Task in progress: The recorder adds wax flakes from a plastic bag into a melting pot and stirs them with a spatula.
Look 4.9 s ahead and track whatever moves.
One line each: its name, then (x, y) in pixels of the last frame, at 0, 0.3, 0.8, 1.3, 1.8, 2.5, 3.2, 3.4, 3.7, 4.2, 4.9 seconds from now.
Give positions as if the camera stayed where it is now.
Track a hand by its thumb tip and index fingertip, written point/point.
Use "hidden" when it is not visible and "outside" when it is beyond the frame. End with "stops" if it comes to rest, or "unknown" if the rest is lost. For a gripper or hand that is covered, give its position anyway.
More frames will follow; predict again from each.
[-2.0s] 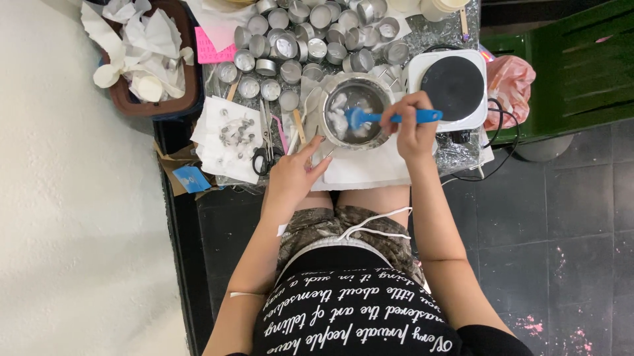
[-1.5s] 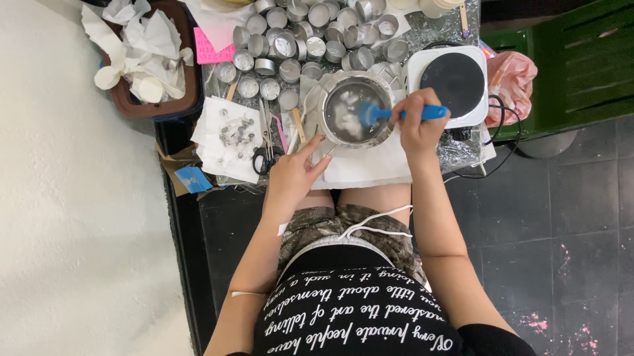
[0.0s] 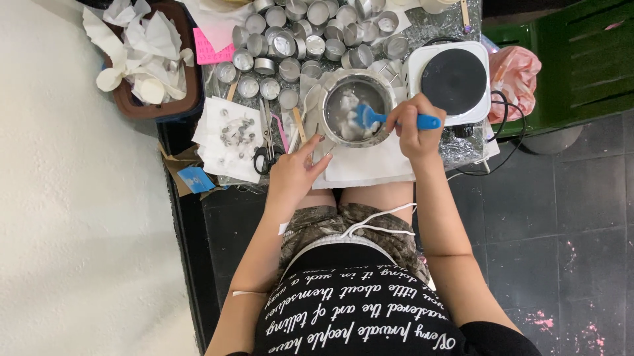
blue silicone spatula: (395, 119) (404, 118) (389, 115) (392, 103) (376, 102) (369, 104) (391, 99) (409, 120) (398, 121) (402, 92) (356, 86)
right hand: (409, 102)/(402, 120) (407, 104)/(404, 116) (395, 103)/(402, 106) (403, 103)/(406, 97) (380, 88)/(386, 88) (382, 98)/(372, 96) (392, 91)/(397, 89) (427, 98)/(428, 98) (423, 107)/(424, 106) (399, 82)/(408, 79) (362, 78)/(356, 76)

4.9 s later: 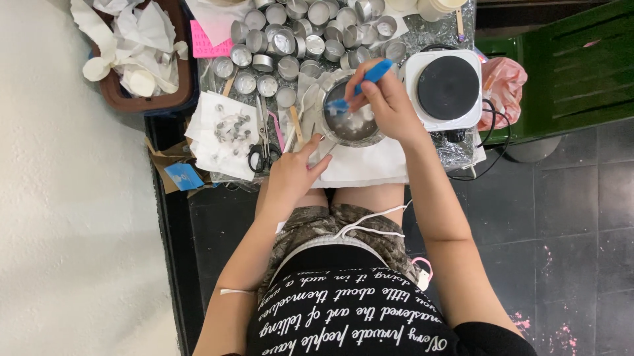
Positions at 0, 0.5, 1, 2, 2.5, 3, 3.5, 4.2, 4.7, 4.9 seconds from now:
blue silicone spatula: (360, 89) (391, 72) (392, 88) (381, 120) (403, 102) (397, 132) (391, 134) (383, 111) (376, 98) (378, 94)
right hand: (365, 81)/(360, 78) (401, 60)/(391, 70) (395, 90)/(392, 85) (372, 96)/(383, 113) (412, 94)/(417, 91) (408, 140)/(408, 139) (414, 126)/(405, 142) (390, 102)/(396, 99) (392, 78)/(390, 79) (389, 77)/(387, 78)

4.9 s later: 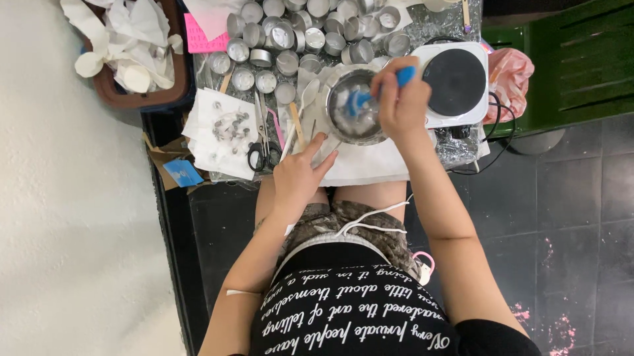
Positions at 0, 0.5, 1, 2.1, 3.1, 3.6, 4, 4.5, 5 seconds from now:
blue silicone spatula: (380, 89) (406, 97) (401, 123) (411, 125) (420, 146) (405, 129) (398, 124) (419, 117) (414, 147)
right hand: (392, 71)/(390, 72) (410, 86)/(427, 80) (445, 111)/(438, 117) (445, 124)/(441, 125) (453, 194)/(466, 175) (420, 152)/(427, 142) (443, 126)/(433, 126) (479, 139)/(464, 134) (447, 199)/(456, 176)

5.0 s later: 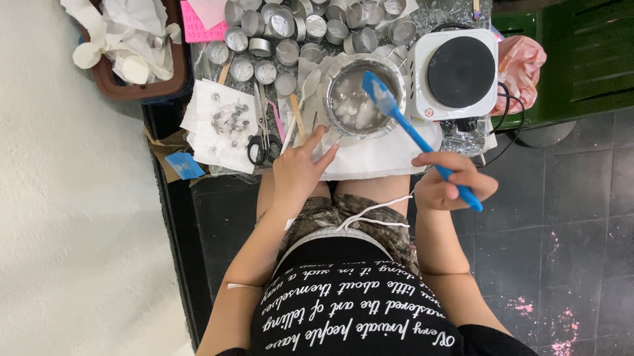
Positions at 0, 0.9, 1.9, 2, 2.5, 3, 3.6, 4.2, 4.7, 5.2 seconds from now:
blue silicone spatula: (419, 139) (406, 116) (385, 107) (386, 115) (394, 118) (400, 112) (402, 113) (399, 119) (401, 116) (408, 107)
right hand: (452, 193)/(462, 170) (455, 119)/(443, 119) (414, 115)/(398, 106) (417, 121)/(398, 120) (419, 115)/(406, 132) (425, 105)/(412, 125) (430, 104)/(415, 125) (424, 108)/(411, 129) (428, 112)/(414, 128) (439, 95)/(421, 117)

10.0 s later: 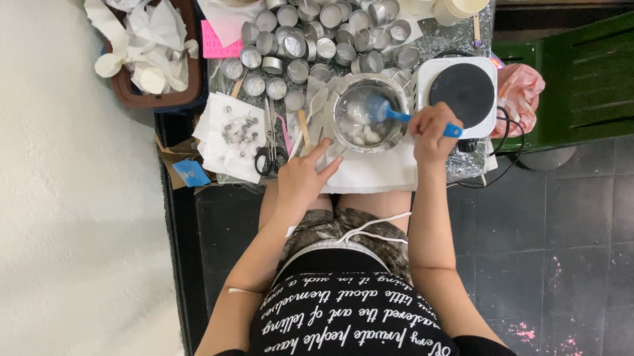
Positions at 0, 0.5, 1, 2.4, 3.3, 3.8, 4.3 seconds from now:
blue silicone spatula: (414, 120) (414, 119) (420, 124) (425, 132) (441, 146) (415, 147) (422, 140)
right hand: (443, 111)/(428, 132) (439, 106)/(423, 129) (428, 99)/(424, 123) (446, 125)/(442, 128) (475, 179)/(475, 164) (424, 155)/(427, 153) (468, 151)/(455, 152)

